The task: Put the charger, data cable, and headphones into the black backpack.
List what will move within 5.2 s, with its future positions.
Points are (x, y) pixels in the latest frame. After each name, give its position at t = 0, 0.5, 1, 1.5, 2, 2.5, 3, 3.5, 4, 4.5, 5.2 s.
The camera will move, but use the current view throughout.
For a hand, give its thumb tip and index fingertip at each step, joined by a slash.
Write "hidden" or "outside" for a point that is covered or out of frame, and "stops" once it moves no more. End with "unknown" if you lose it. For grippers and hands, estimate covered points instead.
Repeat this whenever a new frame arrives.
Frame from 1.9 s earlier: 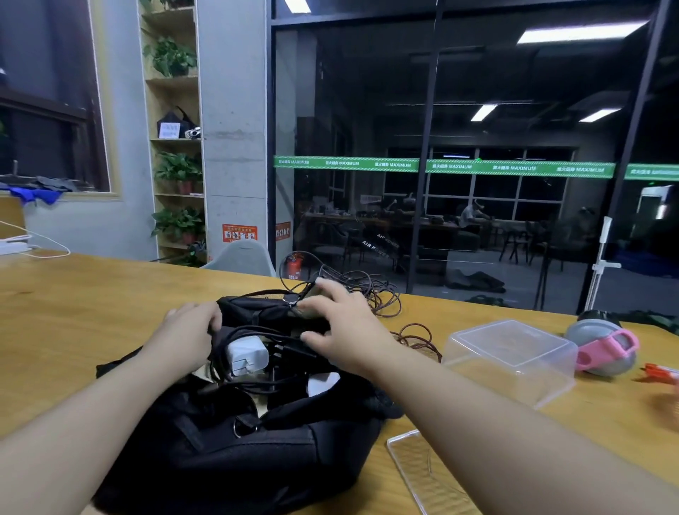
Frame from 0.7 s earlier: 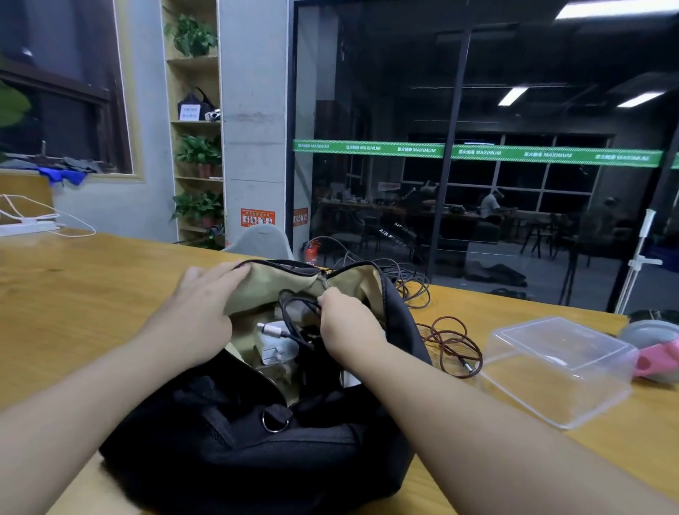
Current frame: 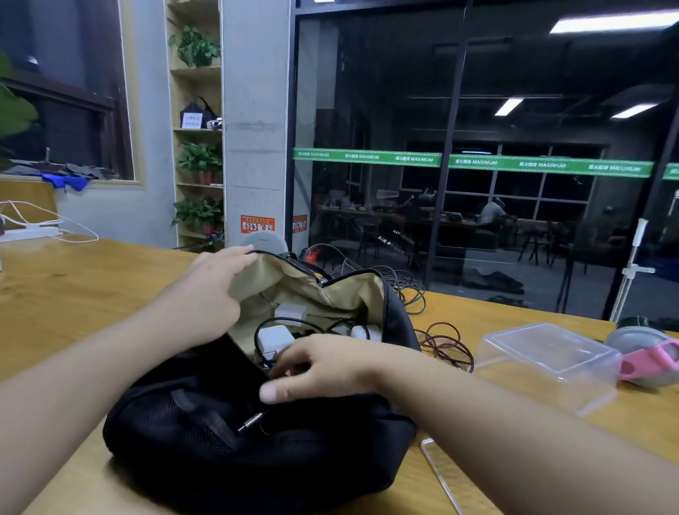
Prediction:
black backpack: (265, 404) (267, 402) (275, 398) (291, 396) (288, 387) (304, 378) (304, 376) (296, 378) (281, 387) (266, 393) (266, 398)
dark red coiled cable: (445, 346) (445, 346) (445, 346) (445, 346) (445, 346) (444, 358) (447, 358) (460, 292) (388, 235) (320, 291) (315, 332)
short black data cable: (292, 340) (307, 346) (278, 353) hidden hidden hidden hidden hidden hidden hidden hidden
left hand: (213, 295)/(255, 246) (209, 295)/(257, 245) (248, 285)/(278, 227) (292, 270)/(326, 226) (389, 346)/(380, 352) (373, 356)/(367, 333) (358, 341)/(364, 324) (355, 338)/(361, 314) (310, 308)/(320, 305) (254, 311)/(265, 323) (245, 306)/(266, 271)
right hand: (261, 391)/(273, 383) (299, 329)/(297, 337) (284, 337)/(270, 317) (396, 314)/(402, 323) (436, 300)/(432, 278) (429, 351)/(414, 324) (438, 338)/(422, 332) (438, 271)/(429, 264) (379, 212)/(386, 168) (318, 275)/(321, 236) (332, 335)/(339, 331)

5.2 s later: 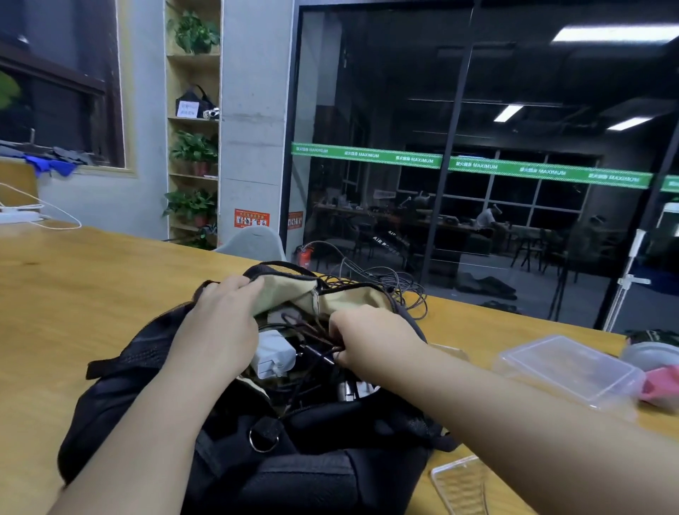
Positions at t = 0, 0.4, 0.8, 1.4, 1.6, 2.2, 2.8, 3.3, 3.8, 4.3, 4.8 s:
black backpack: (255, 414) (252, 401) (256, 415) (276, 387) (282, 384) (288, 367) (292, 354) (293, 348) (287, 350) (269, 388) (251, 425)
long tangled black cable: (377, 285) (377, 285) (377, 285) (377, 285) (377, 285) (377, 285) (358, 272) (343, 253) (329, 197) (271, 48) hidden
left hand: (234, 307)/(260, 268) (237, 296)/(270, 251) (276, 302)/(297, 277) (352, 314)/(349, 301) (343, 320)/(343, 325) (337, 320)/(324, 352) (335, 325)/(325, 346) (334, 328)/(328, 344) (324, 331)/(326, 314) (301, 347)/(279, 312) (232, 362)/(237, 326)
right hand: (332, 344)/(340, 338) (300, 287)/(312, 285) (341, 287)/(327, 288) (346, 334)/(347, 327) (355, 319)/(347, 330) (345, 276)/(362, 258) (354, 323)/(351, 307) (370, 287)/(362, 281) (369, 234)/(367, 230) (365, 165)/(366, 160) (390, 248)/(401, 271)

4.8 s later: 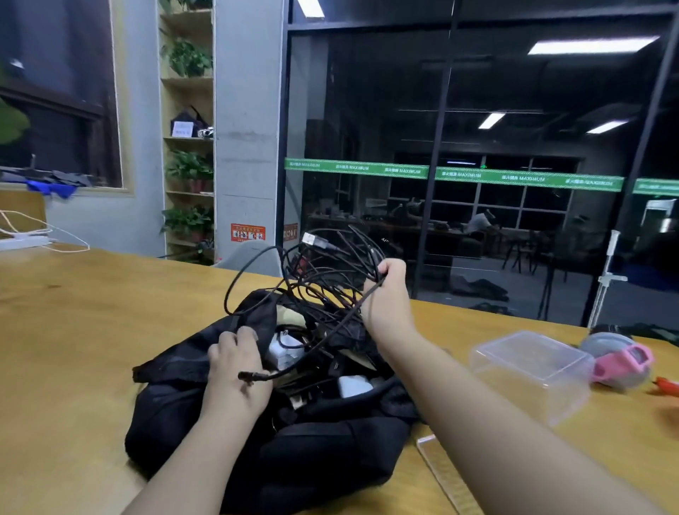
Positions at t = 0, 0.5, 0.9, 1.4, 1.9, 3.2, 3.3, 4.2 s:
black backpack: (271, 414) (273, 414) (270, 421) (268, 421) (274, 422) (281, 425) (285, 422) (281, 417)
long tangled black cable: (324, 287) (334, 306) (315, 320) (306, 336) (312, 340) (318, 325) (311, 331) (328, 344)
left hand: (253, 363)/(254, 334) (244, 342)/(257, 341) (222, 338)/(242, 337) (279, 351)/(276, 349) (278, 337)/(292, 318) (263, 356)/(273, 356) (252, 348)/(266, 345) (263, 361)/(296, 360)
right hand: (377, 266)/(386, 284) (389, 293)/(400, 299) (354, 345)/(334, 326) (325, 363)/(303, 321) (328, 307)/(292, 342) (365, 318)/(347, 295) (349, 328)/(329, 312) (362, 288)/(356, 287)

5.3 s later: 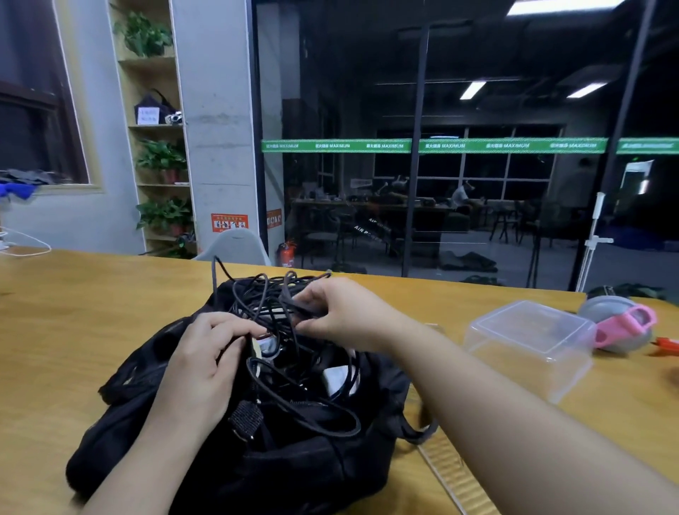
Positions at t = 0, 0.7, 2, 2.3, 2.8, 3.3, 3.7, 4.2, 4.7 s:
black backpack: (244, 414) (249, 405) (245, 420) (249, 418) (245, 415) (246, 417) (239, 429) (233, 433) (238, 430)
long tangled black cable: (292, 334) (280, 330) (298, 359) (298, 361) (297, 365) (294, 361) (280, 337) (269, 312) (291, 323)
left hand: (240, 338)/(268, 331) (222, 318)/(241, 315) (258, 351)/(283, 356) (256, 352)/(280, 356) (244, 356)/(268, 362) (244, 357)/(267, 362) (235, 348)/(250, 347) (221, 334)/(226, 328) (243, 342)/(250, 327)
right hand: (297, 326)/(292, 319) (234, 342)/(243, 342) outside/(306, 434) outside/(321, 511) outside/(276, 509) outside/(293, 484) (286, 353)/(295, 371) (290, 282)/(300, 270) (283, 401)/(299, 412)

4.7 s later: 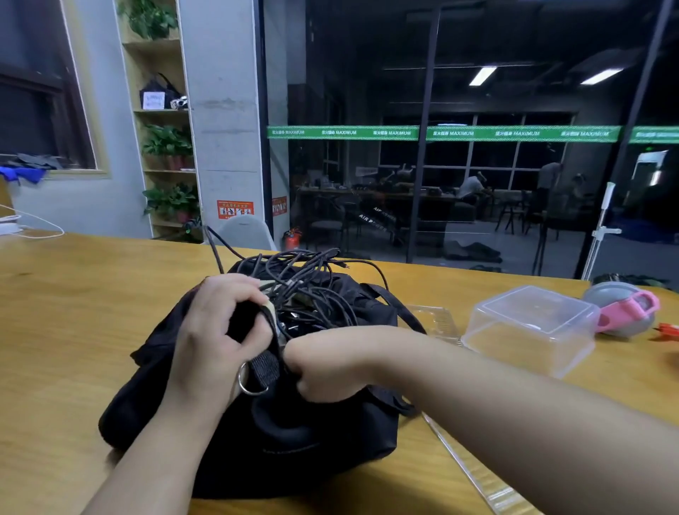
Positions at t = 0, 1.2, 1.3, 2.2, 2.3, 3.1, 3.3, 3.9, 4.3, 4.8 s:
black backpack: (260, 393) (257, 390) (257, 388) (265, 384) (265, 389) (256, 379) (255, 374) (254, 370) (265, 378) (270, 373)
long tangled black cable: (308, 297) (297, 299) (290, 292) (298, 300) (301, 300) (298, 292) (293, 276) (275, 279) (286, 308) (284, 306)
left hand: (263, 314)/(269, 300) (239, 297)/(232, 336) (218, 295)/(211, 322) (206, 247)/(234, 249) (232, 263)/(250, 269) (216, 242)/(218, 232) (213, 228)/(220, 211) (232, 228)/(265, 182) (243, 282)/(266, 263) (240, 296)/(252, 273)
right hand: (299, 370)/(315, 379) (296, 271)/(306, 244) (305, 269)/(308, 231) (337, 306)/(332, 239) (337, 308)/(342, 235) (339, 317)/(316, 244) (333, 323)/(263, 263) (256, 337)/(238, 293) (357, 295)/(342, 289) (342, 267)/(336, 262)

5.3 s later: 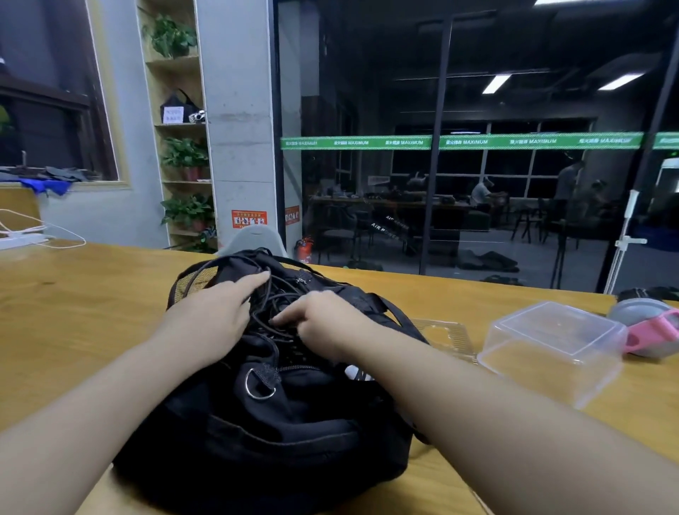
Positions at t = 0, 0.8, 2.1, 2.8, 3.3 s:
long tangled black cable: (274, 313) (288, 332) (296, 364) (323, 364) (324, 331)
left hand: (249, 293)/(269, 262) (218, 294)/(229, 271) (287, 239)/(281, 260) (349, 352)/(326, 322) (330, 338)/(333, 322)
right hand: (312, 318)/(268, 315) (246, 257)/(229, 254) (267, 302)/(268, 301) (358, 350)/(388, 359) (393, 293)/(405, 307)

